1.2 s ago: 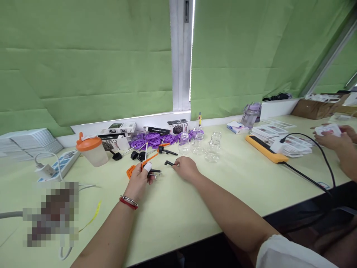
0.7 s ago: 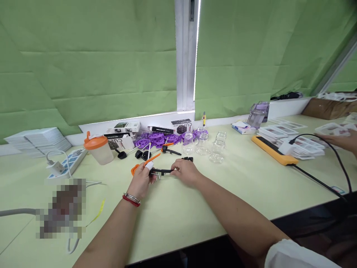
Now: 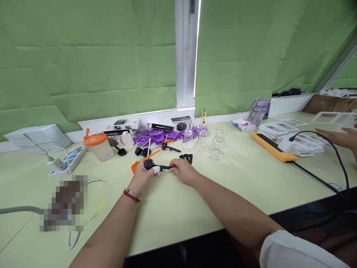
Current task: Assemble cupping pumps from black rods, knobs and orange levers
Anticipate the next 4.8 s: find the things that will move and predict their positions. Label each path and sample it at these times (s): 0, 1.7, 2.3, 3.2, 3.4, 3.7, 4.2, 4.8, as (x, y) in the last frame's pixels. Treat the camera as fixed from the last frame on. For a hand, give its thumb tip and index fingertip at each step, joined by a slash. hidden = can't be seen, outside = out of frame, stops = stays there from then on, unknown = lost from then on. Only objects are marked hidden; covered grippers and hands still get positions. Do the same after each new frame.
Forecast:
black pump head with orange lever: (149, 164) (149, 162) (149, 155) (157, 157) (156, 158) (157, 160) (160, 162) (155, 167)
black plastic rod: (166, 167) (162, 170) (159, 168) (165, 174) (165, 174) (166, 174) (167, 176) hidden
left hand: (158, 168)/(153, 162) (152, 162)/(147, 157) (164, 170)/(151, 147) (169, 182)/(157, 148) (168, 180)/(156, 148) (169, 179)/(157, 148) (173, 180)/(163, 152) (165, 171)/(156, 152)
right hand: (170, 170)/(169, 171) (167, 174)/(166, 175) (161, 173)/(161, 175) (163, 174)/(165, 179) (164, 173)/(166, 178) (164, 173)/(165, 177) (164, 174)/(166, 178) (166, 165)/(165, 170)

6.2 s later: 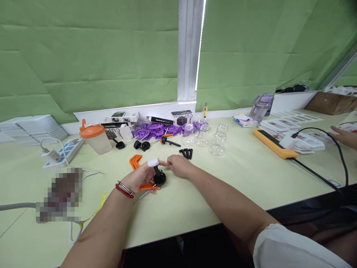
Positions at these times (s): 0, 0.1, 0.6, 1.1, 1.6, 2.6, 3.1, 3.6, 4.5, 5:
left hand: (160, 160)/(169, 164) (159, 160)/(168, 164) (160, 161)/(168, 165) (161, 161)/(167, 168) stops
right hand: (167, 168)/(169, 168) (168, 168)/(169, 169) (168, 161)/(168, 162) (160, 172)/(161, 170) (160, 175)/(162, 172) (158, 179)/(163, 172) stops

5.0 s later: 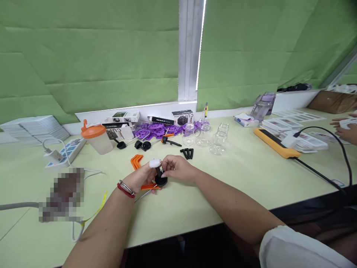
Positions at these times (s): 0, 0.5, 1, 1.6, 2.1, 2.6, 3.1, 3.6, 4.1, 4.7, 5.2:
black pump head with orange lever: (161, 180) (160, 180) (159, 180) (158, 181) (156, 181) (155, 181) stops

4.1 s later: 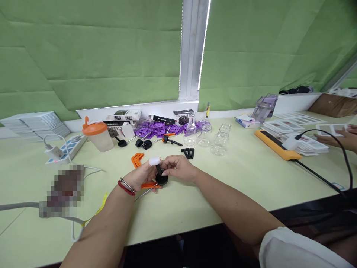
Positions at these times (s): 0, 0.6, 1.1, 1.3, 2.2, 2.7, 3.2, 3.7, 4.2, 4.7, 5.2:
black pump head with orange lever: (162, 179) (161, 179) (162, 179) (162, 177) (149, 134) (154, 138) (158, 140) stops
black plastic rod: (159, 169) (158, 168) (158, 168) (158, 167) (161, 138) (165, 140) (169, 142) stops
black knob with metal shaft: (147, 144) (147, 144) (147, 144) (147, 144) (147, 144) (147, 144) (146, 145) (145, 139) (121, 155) (123, 156) (151, 159)
orange lever: hidden hidden hidden hidden hidden hidden hidden (136, 158) (136, 158) (143, 155) (181, 144)
right hand: (162, 175)/(164, 171) (162, 175)/(163, 170) (161, 174)/(161, 168) (161, 173)/(161, 167) (163, 143)/(166, 147) (167, 144)/(165, 144) (150, 147)/(150, 143) (150, 140)/(149, 140) (138, 168)/(140, 162) (149, 161)/(151, 163) (186, 154)/(189, 156)

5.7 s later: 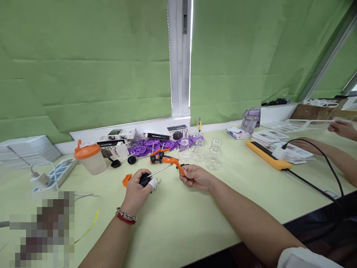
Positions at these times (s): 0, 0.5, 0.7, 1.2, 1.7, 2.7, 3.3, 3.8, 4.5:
black knob with metal shaft: (145, 180) (150, 185) (152, 186) (155, 190) (156, 192) (133, 176) stops
orange lever: (176, 163) (168, 177) (168, 179) (166, 185) (167, 188) (139, 167) stops
left hand: (157, 181)/(152, 175) (162, 187)/(155, 174) (165, 190)/(157, 176) (169, 192)/(162, 183) (160, 183)/(165, 181) (130, 170)/(136, 167) (133, 171)/(138, 167) (131, 170)/(136, 167) (130, 170)/(136, 167)
right hand: (182, 172)/(184, 175) (177, 181)/(180, 184) (176, 185)/(179, 188) (176, 191)/(179, 192) (175, 192)/(177, 193) (156, 189)/(159, 188) (158, 189)/(159, 190) (171, 180)/(165, 178) (161, 180)/(161, 184)

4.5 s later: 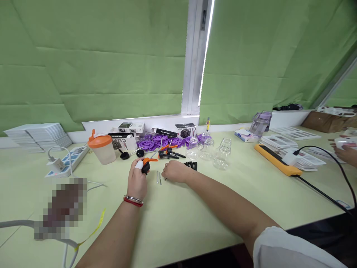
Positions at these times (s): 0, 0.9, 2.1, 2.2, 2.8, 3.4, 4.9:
black knob with metal shaft: (146, 168) (166, 176) (167, 175) (164, 173) (162, 178) (156, 174) (159, 174)
orange lever: (148, 160) (174, 170) (169, 167) (166, 165) (167, 165) (157, 162) (162, 165)
long metal screw: hidden (181, 161) hidden hidden (171, 179) hidden hidden
black plastic rod: hidden (196, 165) (196, 165) (196, 165) (196, 165) (196, 165) (174, 178)
left hand: (141, 161)/(147, 160) (164, 166)/(171, 165) (165, 168)/(169, 165) (161, 168)/(165, 163) (164, 166)/(167, 167) (163, 167)/(157, 170) (168, 180)/(163, 172)
right hand: (169, 175)/(169, 178) (182, 158)/(177, 152) (175, 170)/(169, 169) (173, 172)/(172, 174) (169, 182)/(170, 187) (194, 163)/(198, 165) (178, 180)/(176, 181)

